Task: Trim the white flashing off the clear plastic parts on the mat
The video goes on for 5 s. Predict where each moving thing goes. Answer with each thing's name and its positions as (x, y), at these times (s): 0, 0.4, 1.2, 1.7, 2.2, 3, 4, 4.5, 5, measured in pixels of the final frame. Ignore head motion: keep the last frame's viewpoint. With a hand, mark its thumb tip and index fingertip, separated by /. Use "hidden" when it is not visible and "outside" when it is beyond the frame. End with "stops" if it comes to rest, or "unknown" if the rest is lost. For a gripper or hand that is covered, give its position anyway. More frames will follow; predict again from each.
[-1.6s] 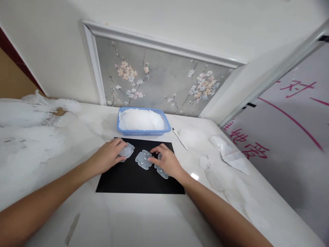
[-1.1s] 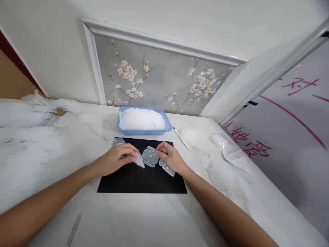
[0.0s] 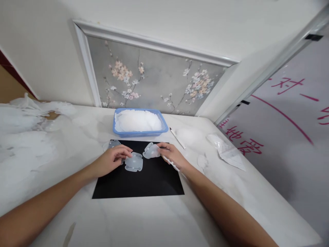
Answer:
stack of clear plastic parts: (171, 162) (173, 162) (163, 168) (156, 172) (155, 174) (163, 166) (159, 172) stops
clear plastic part: (134, 162) (134, 163) (133, 165) (144, 161) hidden hidden hidden hidden hidden
clear plastic part: hidden hidden (118, 156) (122, 158) (130, 158) (146, 153) hidden hidden hidden
clear plastic part: (114, 145) (114, 145) (113, 145) (113, 145) (112, 146) (132, 160) (132, 158) (133, 159) (133, 160)
left hand: (125, 160)/(130, 160) (130, 157)/(132, 155) (111, 144)/(118, 142) (123, 154)/(121, 152) (123, 161)/(132, 146) (130, 156)/(132, 159) (132, 156)/(131, 151) (131, 162)/(136, 153) (129, 166)/(135, 153)
right hand: (156, 149)/(154, 149) (158, 148)/(154, 147) (150, 153)/(153, 157) (145, 159)/(146, 156) (140, 165)/(138, 155) (152, 152)/(149, 147) (144, 159)/(143, 151) stops

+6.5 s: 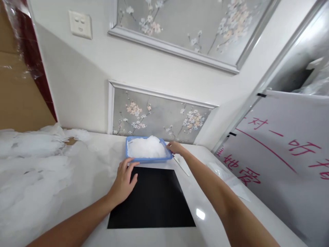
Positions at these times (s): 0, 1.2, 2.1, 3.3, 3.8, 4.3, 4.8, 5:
blue plastic basket: (148, 150) hidden hidden outside outside outside (312, 215) (189, 170)
left hand: (135, 172)/(139, 164) outside unknown

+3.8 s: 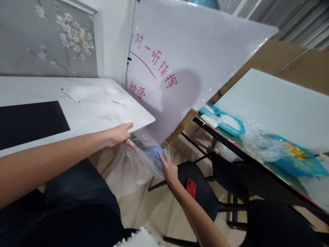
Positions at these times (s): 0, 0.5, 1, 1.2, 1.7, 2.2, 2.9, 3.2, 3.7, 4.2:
blue plastic basket: (154, 158) (168, 152) (132, 104) (55, 108) (5, 119) (5, 109) stops
large clear plastic bag: (134, 167) (128, 176) hidden hidden hidden hidden hidden hidden hidden hidden
left hand: (130, 139)/(136, 123) (129, 152)/(136, 140) outside unknown
right hand: (166, 165)/(157, 153) (190, 160)/(189, 149) (140, 116)/(147, 112) (76, 113)/(83, 106) (14, 103)/(23, 100) unknown

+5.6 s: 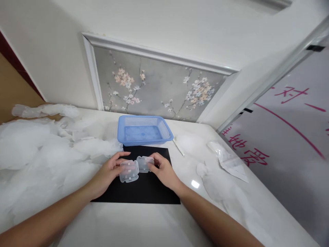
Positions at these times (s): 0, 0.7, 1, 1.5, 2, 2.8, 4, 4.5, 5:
clear plastic part: (145, 164) (149, 157) (149, 157) (151, 156) (149, 158) (151, 160) hidden hidden hidden
clear plastic part: (129, 171) (131, 161) (130, 167) (129, 163) (129, 164) (127, 165) hidden hidden hidden
clear plastic part: hidden hidden hidden hidden hidden hidden hidden (126, 161) (148, 167)
left hand: (130, 165)/(130, 154) (125, 159)/(125, 165) (130, 163)/(129, 159) (127, 161)/(130, 154) (121, 158)/(128, 151) (125, 159)/(129, 153) (117, 154)/(121, 147) (118, 155)/(118, 159) (125, 162)/(128, 163)
right hand: (148, 163)/(148, 163) (160, 144)/(150, 148) (161, 144)/(149, 149) (158, 152)/(155, 143) (153, 167)/(149, 152) (154, 156)/(155, 158) (137, 160)/(135, 164) (136, 160)/(134, 163) (160, 159)/(155, 156)

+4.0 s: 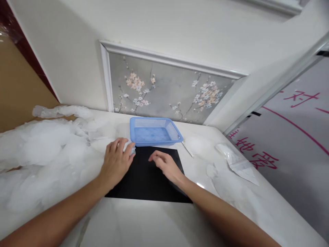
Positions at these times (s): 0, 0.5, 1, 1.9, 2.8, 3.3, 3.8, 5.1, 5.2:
clear plastic part: hidden (140, 160) (160, 166) (160, 165) hidden hidden hidden hidden hidden
clear plastic part: hidden hidden (142, 159) (142, 159) (146, 164) (158, 166) (162, 165) hidden hidden
stack of clear plastic parts: hidden hidden (177, 161) (175, 169) (182, 175) (175, 177) (181, 174) (177, 169) (179, 174)
clear plastic part: hidden hidden hidden hidden hidden hidden (141, 157) (150, 173) (149, 173)
left hand: (132, 153)/(136, 146) (133, 154)/(132, 158) (140, 161)/(142, 162) (137, 147)/(142, 149) (135, 146)/(145, 151) (134, 157)/(138, 153) (142, 165)/(145, 167) (145, 155)/(149, 159) (145, 154)/(150, 159)
right hand: (151, 159)/(149, 163) (149, 159)/(146, 163) (172, 159)/(167, 156) (165, 175)/(162, 167) (172, 160)/(169, 163) (164, 162)/(162, 162) (169, 163)/(163, 158) (173, 154)/(173, 160) (170, 158)/(177, 165)

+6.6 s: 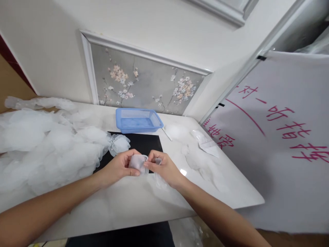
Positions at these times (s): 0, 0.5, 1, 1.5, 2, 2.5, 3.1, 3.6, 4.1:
stack of clear plastic parts: (159, 180) (135, 244) outside (149, 174) (161, 156) (160, 158) (159, 160) stops
clear plastic part: (138, 164) outside (46, 246) (124, 162) (142, 147) stops
right hand: (143, 163)/(151, 165) (99, 240)/(110, 232) (57, 240)/(87, 223) (130, 159)/(137, 158) (148, 144)/(146, 144) (153, 147)/(146, 142) (152, 149)/(145, 143) stops

